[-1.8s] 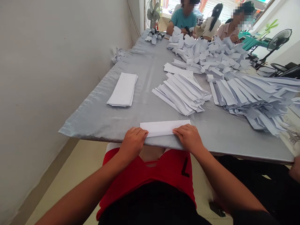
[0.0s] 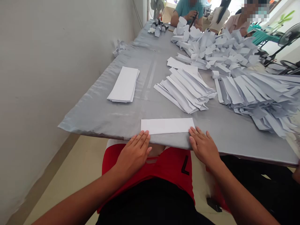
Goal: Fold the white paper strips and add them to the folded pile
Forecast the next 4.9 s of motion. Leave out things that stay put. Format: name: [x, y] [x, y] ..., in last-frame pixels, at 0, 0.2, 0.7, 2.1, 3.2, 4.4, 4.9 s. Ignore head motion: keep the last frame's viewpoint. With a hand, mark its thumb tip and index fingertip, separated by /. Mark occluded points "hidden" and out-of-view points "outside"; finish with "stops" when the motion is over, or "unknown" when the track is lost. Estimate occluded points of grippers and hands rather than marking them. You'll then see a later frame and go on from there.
white paper strip: [167, 126] [168, 125] [167, 125] [167, 133] stops
left hand: [148, 147]/[152, 134] [149, 147]/[152, 134] [148, 147]/[152, 135] [151, 133]/[158, 128] [151, 134]/[161, 128] [137, 133]/[145, 124] [142, 132]/[149, 124]
right hand: [190, 137]/[186, 129] [170, 141]/[166, 131] [184, 139]/[179, 131] [172, 133]/[168, 129] [172, 134]/[168, 129] [193, 139]/[190, 132] [174, 136]/[173, 128]

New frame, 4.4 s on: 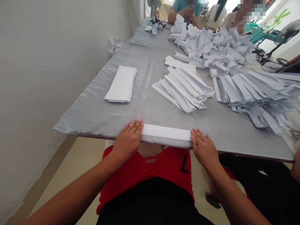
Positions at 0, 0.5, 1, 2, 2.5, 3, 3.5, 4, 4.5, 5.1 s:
white paper strip: [165, 133] [167, 132] [163, 131] [154, 139] [158, 150] [155, 144] [152, 149] [181, 116] hidden hidden
left hand: [136, 133]/[144, 124] [141, 132]/[148, 124] [145, 126]/[143, 116] [155, 116]/[155, 121] [153, 119]/[153, 119] [154, 118]/[153, 113] [156, 118]/[155, 111] [145, 107]/[148, 110] [146, 108]/[147, 110] [119, 103]/[122, 98]
right hand: [192, 138]/[189, 131] [173, 135]/[172, 127] [165, 137]/[169, 132] [158, 115]/[160, 117] [161, 118]/[160, 118] [158, 119]/[159, 117] [157, 124]/[154, 115] [209, 94]/[203, 96] [207, 98]/[211, 97] [193, 116]/[192, 112]

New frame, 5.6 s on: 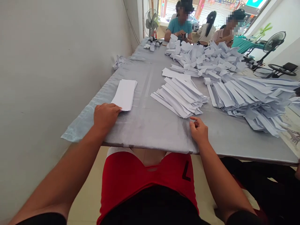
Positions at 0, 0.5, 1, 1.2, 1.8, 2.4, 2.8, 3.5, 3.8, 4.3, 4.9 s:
white paper strip: [124, 94] [125, 94] [157, 118] stops
left hand: [120, 109]/[121, 110] [125, 107]/[127, 107] [161, 140]/[161, 137] [161, 139]/[159, 135] [150, 135]/[153, 129] [162, 155]/[163, 142] [162, 154]/[162, 142] [158, 150]/[158, 139] [158, 151]/[158, 140] [158, 151]/[158, 140] [156, 150]/[156, 138]
right hand: [191, 122]/[189, 119] [191, 122]/[188, 120] [163, 138]/[161, 134] [162, 136]/[161, 137] [162, 135]/[160, 132] [162, 136]/[160, 130] [162, 135]/[160, 132] [162, 135]/[160, 133] [161, 136]/[160, 133] [162, 136]/[160, 133] [164, 143]/[161, 139]

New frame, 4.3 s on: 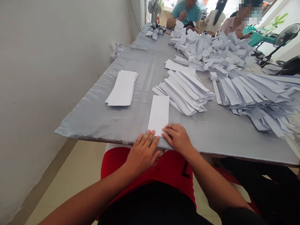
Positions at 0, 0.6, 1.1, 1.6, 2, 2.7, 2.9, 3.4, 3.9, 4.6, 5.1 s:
white paper strip: [159, 115] [159, 115] [160, 115] [159, 116] [159, 115] [159, 124] [161, 132] [167, 133] [169, 131] stops
left hand: [158, 149]/[159, 137] [157, 147]/[157, 135] [156, 147]/[157, 135] [155, 146]/[157, 136] [147, 142]/[149, 136] [152, 147]/[163, 139] [148, 150]/[153, 154] [147, 143]/[146, 143] [146, 136]/[147, 136] [159, 155]/[161, 140] [157, 154]/[160, 141]
right hand: [163, 133]/[161, 130] [165, 141]/[162, 136] [168, 138]/[166, 129] [168, 143]/[164, 138] [168, 142]/[164, 138] [156, 152]/[157, 149] [167, 146]/[164, 138] [179, 140]/[177, 140] [179, 133]/[177, 133] [172, 142]/[170, 133] [173, 145]/[171, 135]

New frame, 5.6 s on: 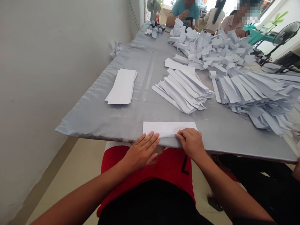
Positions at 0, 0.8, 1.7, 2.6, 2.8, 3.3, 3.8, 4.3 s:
left hand: [156, 151]/[160, 139] [150, 133]/[155, 131] unknown
right hand: [178, 132]/[178, 136] [175, 133]/[174, 135] [175, 129]/[174, 131] [179, 145]/[176, 133] [184, 137]/[182, 130] [185, 128]/[186, 131] [186, 129]/[185, 130] [179, 142]/[176, 133]

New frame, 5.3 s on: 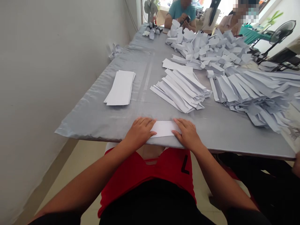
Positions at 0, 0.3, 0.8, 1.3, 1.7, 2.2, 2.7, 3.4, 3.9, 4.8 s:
white paper strip: [165, 128] [164, 131] [165, 132] [165, 132] [163, 132] [163, 132] [164, 130] [158, 132] [157, 143] [160, 148]
left hand: [154, 130]/[155, 121] [151, 131]/[156, 126] [154, 136]/[158, 132] [151, 135]/[156, 131] [139, 137]/[144, 133] [135, 136]/[139, 130] [142, 136]/[137, 129] [150, 113]/[150, 113] [156, 120]/[154, 127] [154, 121]/[154, 115]
right hand: [173, 129]/[172, 120] [174, 130]/[171, 124] [174, 131]/[169, 127] [164, 135]/[160, 128] [179, 134]/[175, 127] [181, 130]/[181, 121] [174, 138]/[174, 129] [158, 143]/[157, 131] [160, 119]/[159, 123] [158, 124]/[156, 118]

